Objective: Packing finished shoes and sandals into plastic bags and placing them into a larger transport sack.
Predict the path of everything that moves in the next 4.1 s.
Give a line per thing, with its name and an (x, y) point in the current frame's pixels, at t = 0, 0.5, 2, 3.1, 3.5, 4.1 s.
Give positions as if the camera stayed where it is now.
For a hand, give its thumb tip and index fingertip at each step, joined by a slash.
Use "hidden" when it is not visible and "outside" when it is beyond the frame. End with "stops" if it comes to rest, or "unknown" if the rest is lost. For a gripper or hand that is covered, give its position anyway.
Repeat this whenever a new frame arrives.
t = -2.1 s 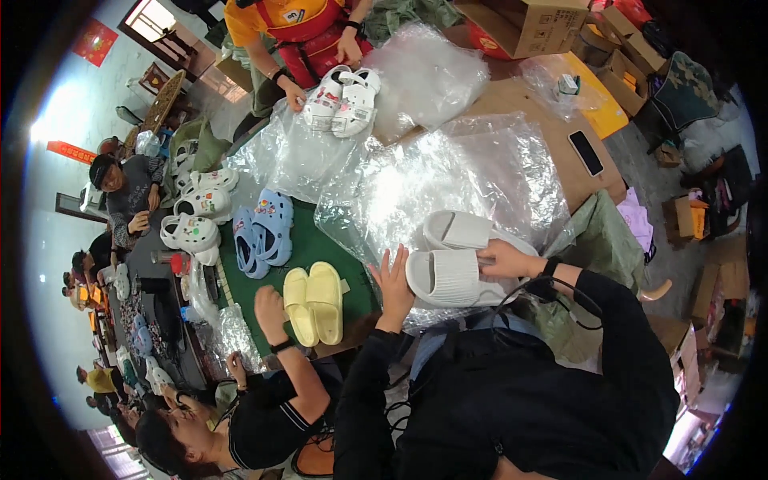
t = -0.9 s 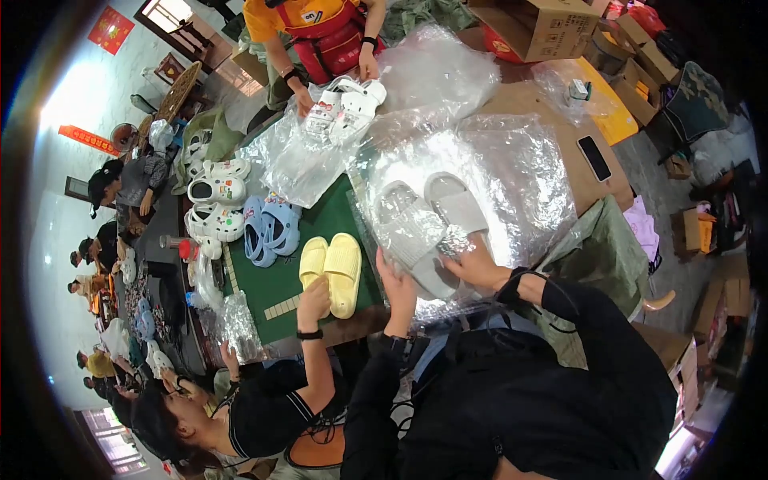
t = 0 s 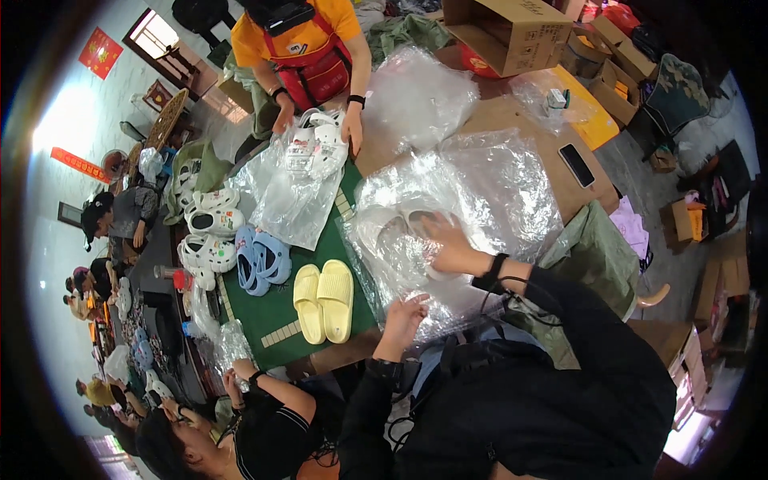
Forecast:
pair of grey slides: (408, 240) (409, 242) (464, 124) (421, 81) stops
clear plastic bag: (406, 246) (412, 249) (459, 132) (419, 96) stops
pair of yellow slides: (323, 301) (323, 301) (323, 301) (323, 301) (297, 303) (302, 305)
left hand: (419, 306)/(415, 291) (416, 285)/(417, 291) (464, 289)/(459, 271) (423, 305)/(415, 289) (338, 307)/(325, 295) (349, 313)/(338, 302)
right hand: (427, 254)/(416, 234) (471, 260)/(478, 269) (478, 139)/(482, 126) (458, 289)/(442, 277) (440, 286)/(443, 280) (408, 309)/(408, 299)

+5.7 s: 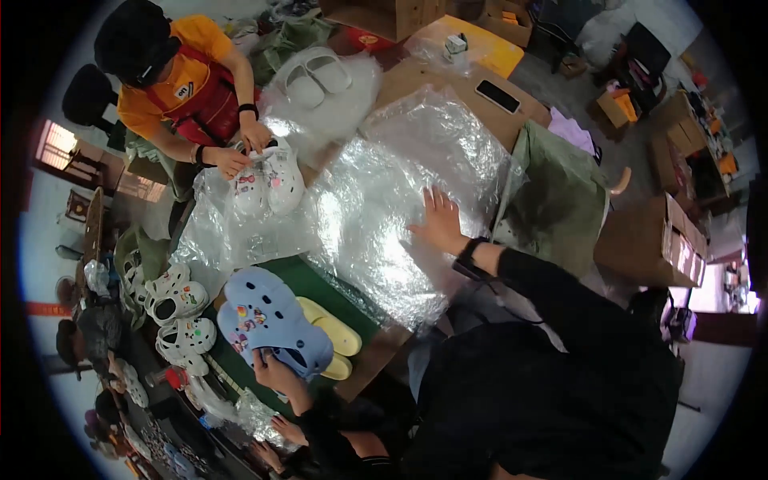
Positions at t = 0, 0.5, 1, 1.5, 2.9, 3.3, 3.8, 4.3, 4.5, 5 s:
pair of blue clogs with charms: (274, 322) (320, 348) (352, 281) (392, 227) (395, 242) (395, 242) (394, 237) (390, 232) (400, 227) (464, 265)
left hand: (263, 353)/(254, 347) (321, 373)/(306, 370) (366, 302)/(344, 295) (412, 244)/(397, 234) (313, 271)/(321, 264) (310, 272)/(316, 264) (367, 291)/(374, 290) (436, 303)/(433, 283) (440, 300)/(432, 281) (406, 279)/(385, 258)
right hand: (415, 234)/(422, 205) (414, 210)/(400, 191) (404, 242)/(401, 228) (423, 254)/(416, 248) (390, 343)/(378, 347) (386, 341)/(383, 350) (401, 275)/(389, 265) (403, 233)/(399, 230) (418, 221)/(412, 218) (488, 247)/(470, 246)

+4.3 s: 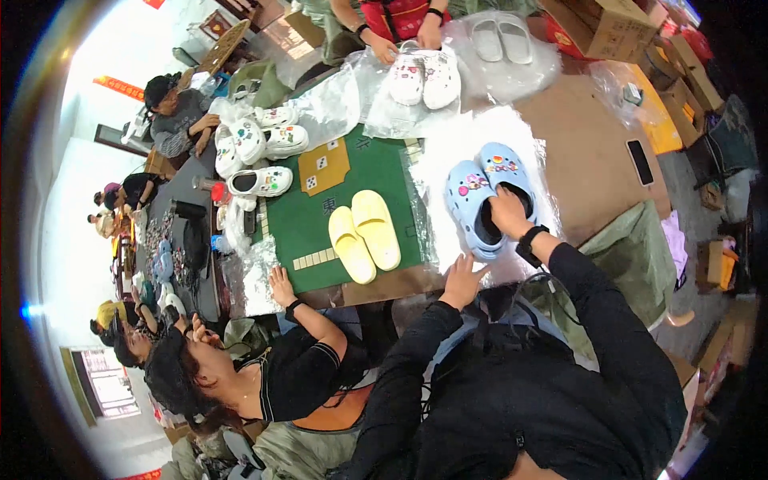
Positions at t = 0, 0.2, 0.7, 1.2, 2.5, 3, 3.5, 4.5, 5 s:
pair of blue clogs with charms: (488, 196) (499, 197) (527, 260) (518, 289) (529, 234) (509, 192) (496, 194) (498, 179) (488, 182)
clear plastic bag: (474, 180) (474, 180) (474, 180) (484, 182) (491, 189) (497, 184) (488, 189) (488, 179) (482, 180)
left hand: (478, 283)/(488, 265) (482, 283)/(488, 263) (471, 244)/(468, 215) (453, 235)/(469, 211) (521, 256)/(535, 234) (492, 245)/(501, 225) (454, 226)/(451, 225) (467, 250)/(443, 221) (444, 212)/(423, 187)
right hand: (496, 207)/(494, 202) (515, 206)/(511, 200) (553, 266)/(540, 253) (535, 287)/(520, 280) (525, 266)/(524, 254) (515, 223)/(519, 212) (506, 215)/(509, 206) (488, 191)/(490, 184) (525, 205)/(523, 176)

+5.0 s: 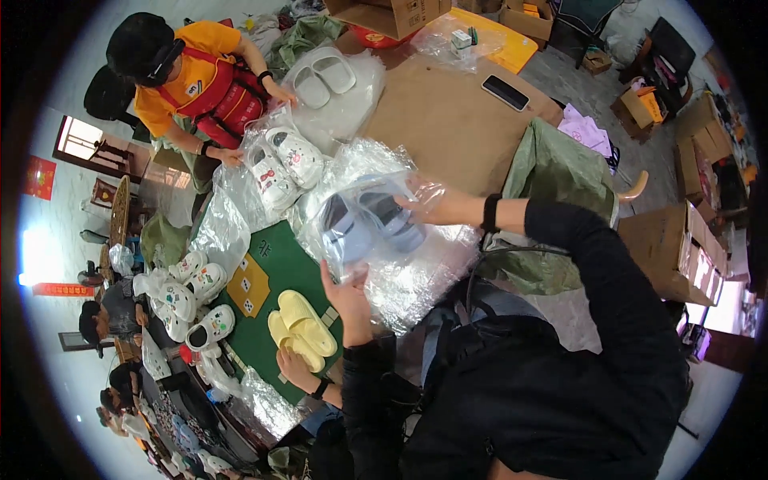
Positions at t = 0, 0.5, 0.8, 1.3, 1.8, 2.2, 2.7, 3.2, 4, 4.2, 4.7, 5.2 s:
pair of blue clogs with charms: (370, 224) (341, 194) (412, 175) (557, 180) (555, 219) (542, 211) (503, 238) stops
clear plastic bag: (367, 222) (347, 185) (420, 165) (553, 177) (553, 215) (539, 208) (504, 238) stops
white clogs with plastic bag: (283, 168) (283, 168) (283, 168) (283, 168) (283, 168) (283, 168) (283, 168) (283, 168) (437, 123) (438, 113) (543, 105) (577, 200)
green woven sack: (554, 192) (554, 192) (554, 192) (554, 192) (550, 199) (545, 213) (561, 205) (550, 196) (529, 168) (529, 168) (547, 222) (545, 215)
left hand: (352, 273)/(324, 262) (277, 228)/(269, 212) (330, 174)/(339, 157) (558, 148)/(563, 140) (522, 253)/(525, 224) (493, 286)/(490, 285) (501, 281)/(498, 282) (477, 267)/(478, 264) (433, 300)/(433, 290) (435, 300)/(436, 291) (502, 286)/(508, 264) (474, 287)/(472, 284)
right hand: (416, 217)/(397, 196) (432, 135)/(430, 132) (515, 123)/(518, 117) (581, 223)/(624, 177) (580, 217)/(578, 215) (559, 214)/(558, 211) (532, 280)/(533, 280) (457, 204)/(455, 203) (372, 128)/(371, 121) (382, 119)/(381, 119) (594, 96)/(593, 83) (613, 201)/(618, 194)

